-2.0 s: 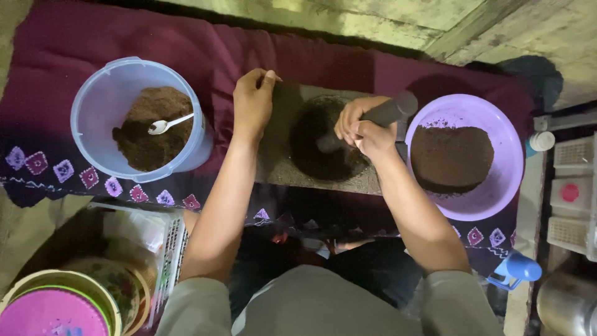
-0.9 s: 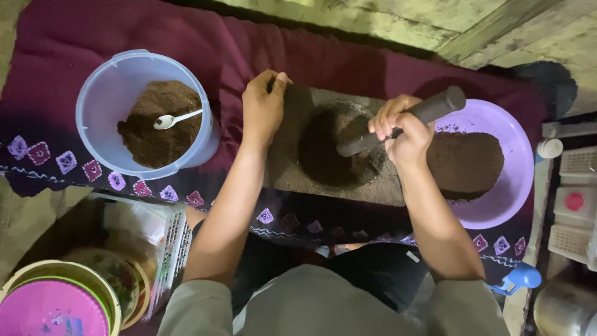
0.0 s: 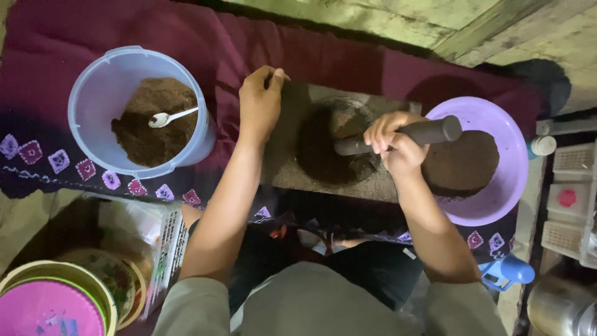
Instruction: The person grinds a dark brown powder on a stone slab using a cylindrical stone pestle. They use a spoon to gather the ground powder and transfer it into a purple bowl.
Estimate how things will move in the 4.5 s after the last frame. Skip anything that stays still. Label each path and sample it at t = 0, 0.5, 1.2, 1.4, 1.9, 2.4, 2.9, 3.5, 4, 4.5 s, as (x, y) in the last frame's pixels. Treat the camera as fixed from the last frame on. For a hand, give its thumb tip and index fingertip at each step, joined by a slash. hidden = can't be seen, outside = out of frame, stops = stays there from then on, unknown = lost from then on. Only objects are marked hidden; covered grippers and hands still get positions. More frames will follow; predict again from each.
dark cylindrical stone pestle: (397, 137) (439, 154) (397, 176) (369, 172) (361, 166) (376, 145) (368, 156) (421, 151) (379, 125) (417, 152)
right hand: (385, 141)/(385, 146) (429, 156)/(429, 163) (381, 176)/(382, 185) (344, 169)/(350, 181) (341, 158)/(341, 174) (358, 135)/(355, 152) (346, 151)/(349, 168) (405, 145)/(405, 157) (363, 126)/(367, 136) (395, 151)/(396, 159)

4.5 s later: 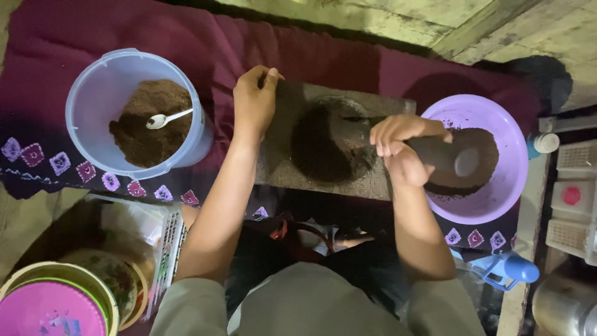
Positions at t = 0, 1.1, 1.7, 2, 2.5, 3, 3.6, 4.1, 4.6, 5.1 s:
dark cylindrical stone pestle: (410, 147) (384, 130) (383, 142) (366, 137) (374, 137) (363, 136) (381, 137) (385, 134) (380, 137) (389, 140)
right hand: (388, 146)/(389, 154) (369, 134)/(377, 142) (409, 133)/(369, 155) (345, 131)/(343, 148) (354, 131)/(351, 147) (339, 129)/(344, 148) (364, 132)/(363, 146) (370, 129)/(371, 139) (363, 133)/(360, 145) (371, 134)/(372, 146)

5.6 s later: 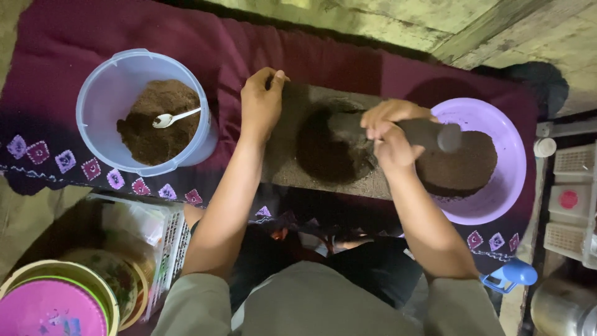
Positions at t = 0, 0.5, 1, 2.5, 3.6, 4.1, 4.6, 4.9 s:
dark cylindrical stone pestle: (396, 131) (373, 157) (374, 180) (401, 148) (405, 144) (383, 147) (357, 121) (378, 150)
right hand: (378, 122)/(379, 137) (348, 153)/(358, 171) (349, 178)/(355, 190) (389, 141)/(390, 153) (379, 132)/(385, 146) (361, 151)/(362, 159) (331, 122)/(333, 136) (355, 153)/(356, 164)

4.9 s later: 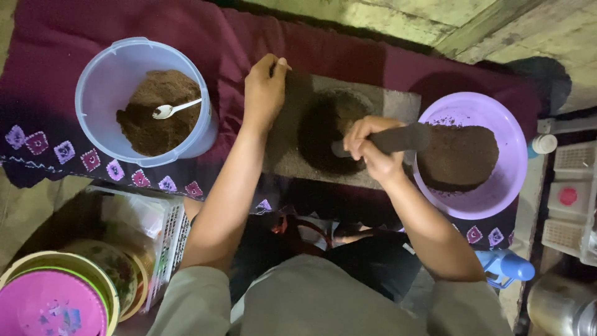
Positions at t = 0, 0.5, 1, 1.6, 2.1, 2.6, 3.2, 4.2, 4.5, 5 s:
dark cylindrical stone pestle: (381, 142) (392, 103) (404, 101) (407, 105) (423, 110) stops
metal spoon: hidden hidden hidden hidden (415, 196) (415, 196) (413, 191) (406, 200) (428, 201) (404, 157)
left hand: (281, 62)/(287, 73) (281, 56)/(288, 70) (282, 56)/(288, 68) (285, 57)/(288, 60) (316, 105)/(312, 94) (395, 210)/(397, 204) (382, 204)/(383, 192) (370, 198)/(369, 198) (383, 204)/(380, 203) (293, 160)/(294, 160)
right hand: (358, 144)/(359, 156) (371, 96)/(370, 109) (388, 90)/(390, 105) (404, 88)/(417, 90) (432, 129)/(456, 105) (467, 209)/(476, 202) (412, 212)/(428, 206) (407, 216)/(408, 214) (428, 225)/(420, 222) (411, 186)/(403, 183)

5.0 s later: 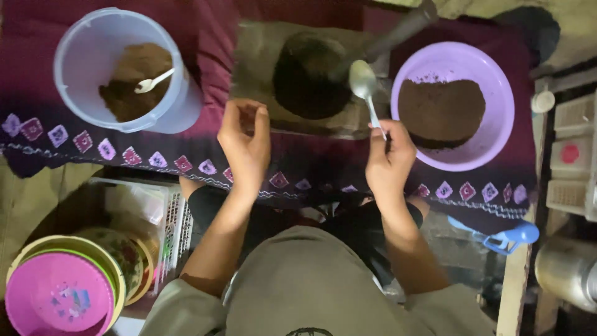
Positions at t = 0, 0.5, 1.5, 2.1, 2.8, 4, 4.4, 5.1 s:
dark cylindrical stone pestle: (386, 43) (386, 43) (386, 43) (386, 43) (386, 43) (392, 88) (391, 90) (388, 91)
metal spoon: (369, 99) (303, 66) (310, 62) (304, 61) (302, 58) (305, 41) (305, 48) (299, 51)
left hand: (258, 109)/(259, 108) (237, 90)/(235, 84) (232, 83)/(236, 80) (232, 82)/(237, 78) (304, 77)/(291, 39) (283, 52)/(293, 45) (284, 53)/(296, 48) (260, 53)/(283, 44)
right hand: (380, 128)/(371, 126) (323, 95)/(315, 90) (302, 62)/(301, 71) (298, 74)/(308, 49) (374, 73)/(392, 55) (385, 95)/(390, 103) stops

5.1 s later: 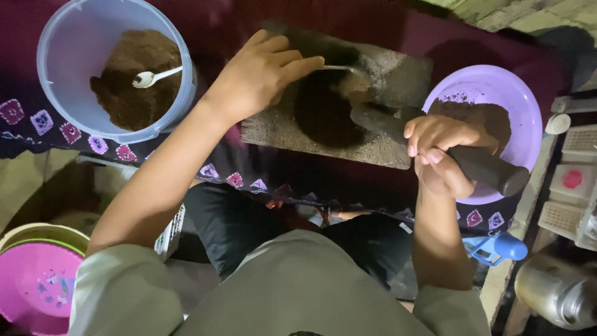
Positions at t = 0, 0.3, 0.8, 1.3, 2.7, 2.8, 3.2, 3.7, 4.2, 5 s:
dark cylindrical stone pestle: (438, 147) (437, 145) (432, 144) (428, 143) (466, 142) (461, 133) (435, 106) (428, 99) (401, 119) (440, 115)
metal spoon: (332, 67) (343, 75) (347, 65) (340, 59) (301, 91) (301, 91) (302, 89) (303, 88) (303, 87) (309, 85)
left hand: (287, 65)/(316, 60) (322, 70)/(339, 66) (323, 59)/(342, 55) (316, 48)/(321, 53) (279, 108)/(275, 106) (278, 104)/(273, 109) (286, 98)/(289, 93) (292, 102)/(299, 101) (288, 101)/(296, 101) (298, 105)/(306, 101)
right hand: (431, 152)/(433, 158) (429, 152)/(432, 155) (422, 151)/(426, 154) (419, 151)/(422, 153) (444, 128)/(450, 150) (431, 112)/(442, 142) (432, 84)/(433, 106) (420, 89)/(428, 101) (377, 110)/(385, 127) (420, 105)/(428, 120)

